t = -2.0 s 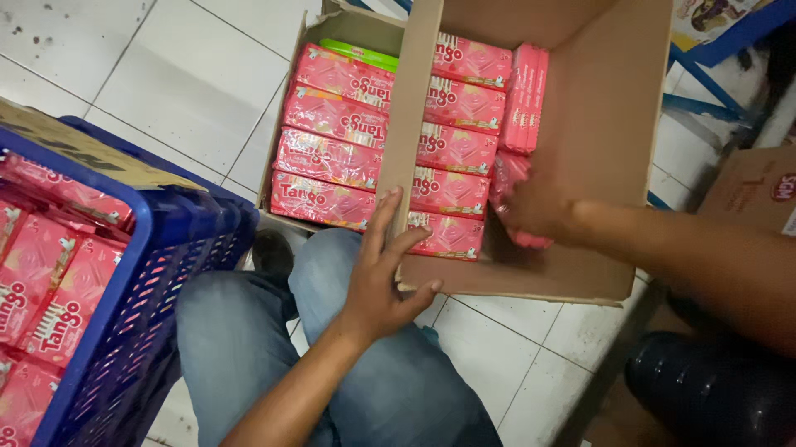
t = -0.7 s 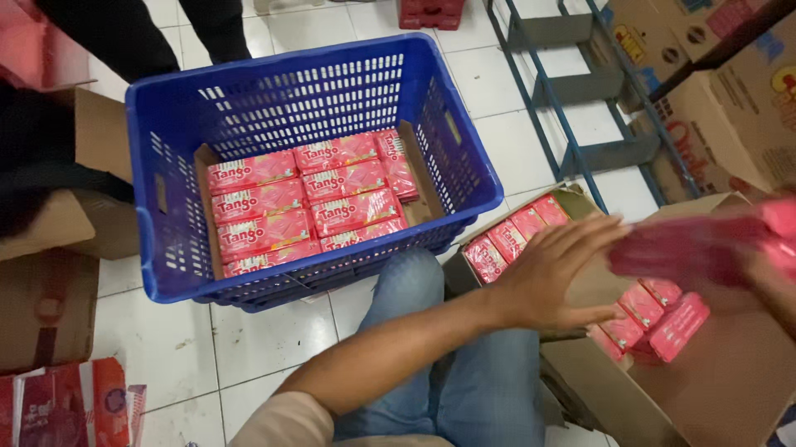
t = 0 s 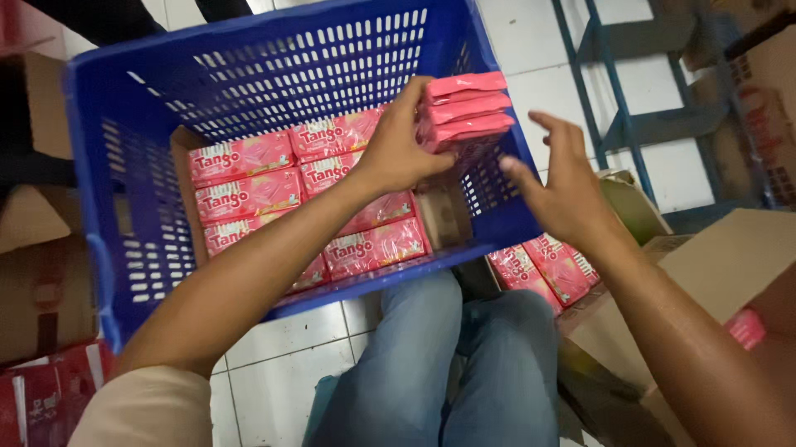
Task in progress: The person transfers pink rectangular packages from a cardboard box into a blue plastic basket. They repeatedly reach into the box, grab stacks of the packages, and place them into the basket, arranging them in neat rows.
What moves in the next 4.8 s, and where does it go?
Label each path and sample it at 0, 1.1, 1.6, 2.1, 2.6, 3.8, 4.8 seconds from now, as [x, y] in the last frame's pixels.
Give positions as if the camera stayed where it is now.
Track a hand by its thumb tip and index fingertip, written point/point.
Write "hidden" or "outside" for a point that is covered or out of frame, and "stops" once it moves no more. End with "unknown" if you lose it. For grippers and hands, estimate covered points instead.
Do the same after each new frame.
stack of pink Tango wafer packs: [465, 114] [440, 171] [444, 179] [440, 180] [440, 176] stops
left hand: [458, 154]/[447, 94] [428, 202]/[436, 148] [436, 206]/[434, 165] [428, 204]/[430, 165] [433, 201]/[427, 153] [428, 200]/[434, 158] [439, 198]/[431, 154]
right hand: [508, 160]/[534, 114] [497, 182]/[518, 132] stops

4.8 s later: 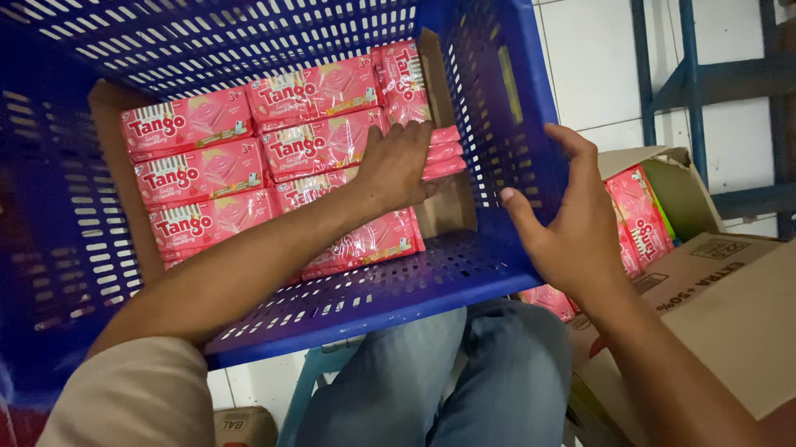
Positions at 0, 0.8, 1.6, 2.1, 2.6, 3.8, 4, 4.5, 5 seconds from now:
stack of pink Tango wafer packs: [438, 154] [458, 225] [445, 232] [441, 230] [450, 225] [441, 232] [446, 230] [437, 192] [452, 227]
left hand: [435, 191]/[428, 131] [459, 241]/[453, 206] [456, 222]/[456, 200] [449, 224]/[451, 207] [472, 214]/[463, 194] [477, 202]/[470, 201] [487, 198]/[460, 212] [477, 149]/[462, 159] [442, 253]/[465, 201]
right hand: [510, 197]/[553, 127] [510, 188]/[548, 126] [519, 179]/[548, 128] [519, 181]/[550, 128] [519, 179]/[550, 125] [524, 184]/[557, 128] [523, 184]/[555, 127] [520, 179]/[552, 125] [516, 181]/[548, 127]

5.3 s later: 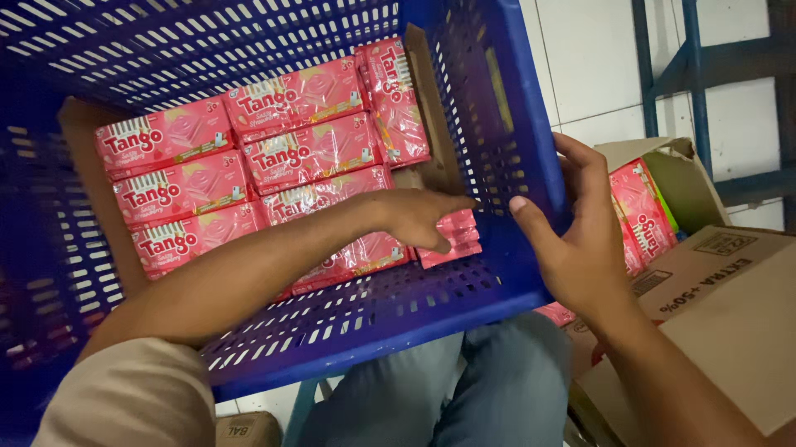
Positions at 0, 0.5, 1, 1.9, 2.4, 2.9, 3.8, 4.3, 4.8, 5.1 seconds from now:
stack of pink Tango wafer packs: hidden hidden outside [790, 367] [794, 363] outside outside outside outside hidden
left hand: [447, 250]/[474, 202] [461, 234]/[482, 208] [450, 220]/[444, 180] [442, 198]/[433, 191] [435, 224]/[438, 199] [411, 219]/[424, 201] [417, 221]/[432, 209] unknown
right hand: [519, 202]/[552, 139] [545, 199]/[588, 141] outside [739, 387]/[760, 400] [737, 381]/[754, 390] [714, 382]/[787, 370] [788, 390]/outside outside outside unknown

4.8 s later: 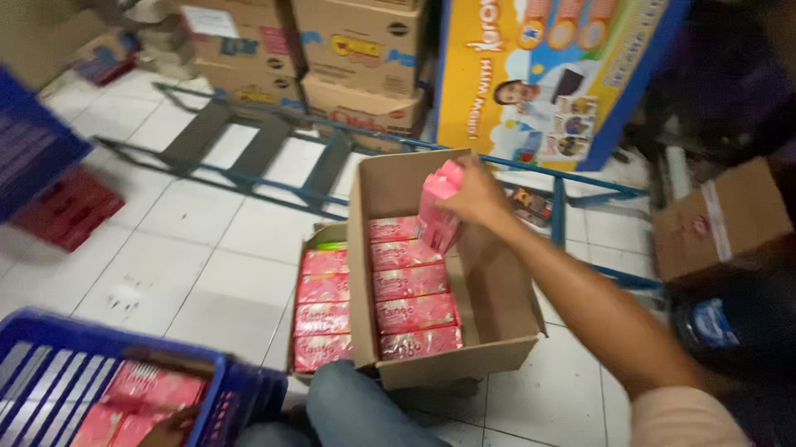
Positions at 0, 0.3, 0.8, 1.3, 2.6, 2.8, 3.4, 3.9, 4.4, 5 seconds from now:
stack of pink Tango wafer packs: hidden hidden [228, 412] [202, 414] stops
stack of pink Tango wafer packs: [440, 207] [281, 183] outside [136, 412] [189, 400] [183, 401] [194, 402] [195, 398] [183, 396] [183, 396]
left hand: [203, 437]/[216, 417] [203, 426]/[216, 393] outside/[218, 426] outside/[211, 433] [174, 403]/[181, 383] [164, 402]/[178, 386] [172, 384]/[194, 386] [173, 377]/[191, 369] [101, 403]/[122, 385] outside
right hand: [434, 201]/[451, 163] [310, 194]/[297, 126] [35, 397]/outside [157, 405]/[120, 401] [142, 347]/[115, 337] [142, 347]/[115, 337] [142, 349]/[119, 334] [134, 351]/[113, 334] [135, 341]/[116, 315] [417, 311]/[401, 295]

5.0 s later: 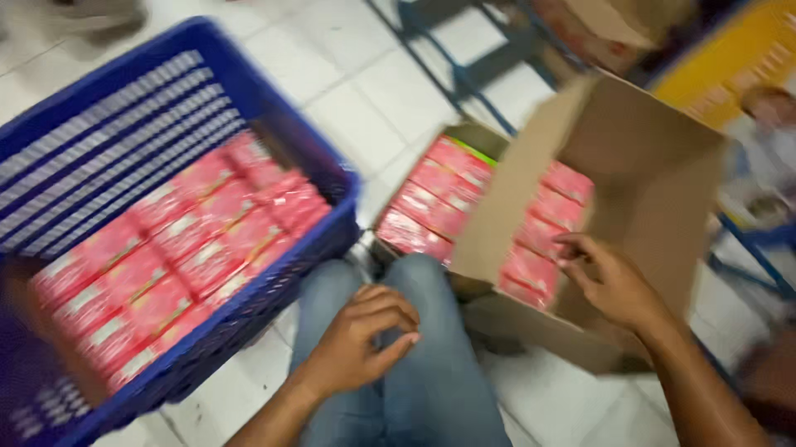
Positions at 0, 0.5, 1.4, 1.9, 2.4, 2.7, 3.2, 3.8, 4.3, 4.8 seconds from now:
stack of pink Tango wafer packs: [524, 293] [524, 293] [492, 259] [565, 258] [362, 135] [62, 244] [67, 244] [82, 245] [86, 234] [86, 234]
left hand: [418, 333]/[412, 334] [519, 278]/[538, 240] [477, 251]/[488, 227] [501, 266]/[514, 234] [302, 214]/[296, 174] [67, 284]/[35, 216] [76, 262]/[47, 225] [85, 263]/[57, 225] [145, 215]/[134, 187] [519, 240]/[494, 198]
right hand: [563, 267]/[554, 239] [566, 266]/[562, 254] [502, 264]/[522, 277] [582, 252]/[585, 259] [475, 184]/[464, 137] [141, 220]/[163, 182] [176, 298]/[179, 270] [167, 298]/[167, 272] [217, 286]/[207, 276] [555, 201]/[568, 189]

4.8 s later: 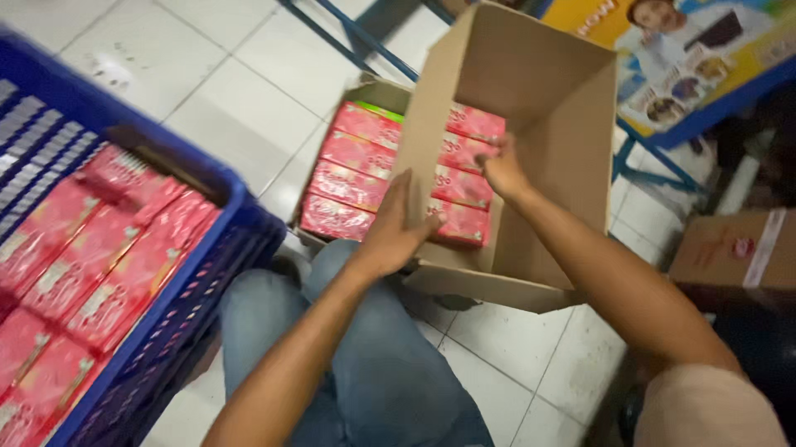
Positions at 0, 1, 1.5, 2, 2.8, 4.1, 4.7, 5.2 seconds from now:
stack of pink Tango wafer packs: [458, 222] [470, 198] [569, 212] outside outside outside outside outside
left hand: [443, 217]/[411, 173] [436, 227]/[426, 173] [495, 262]/[517, 172] [42, 381]/outside outside outside [4, 364]/outside [385, 207]/[371, 164]
right hand: [480, 158]/[491, 142] [468, 203]/[484, 209] [594, 189]/[619, 154] [74, 299]/[85, 200] [54, 339]/[71, 295] [50, 344]/[63, 305] [64, 329]/[75, 298] [411, 132]/[413, 126]

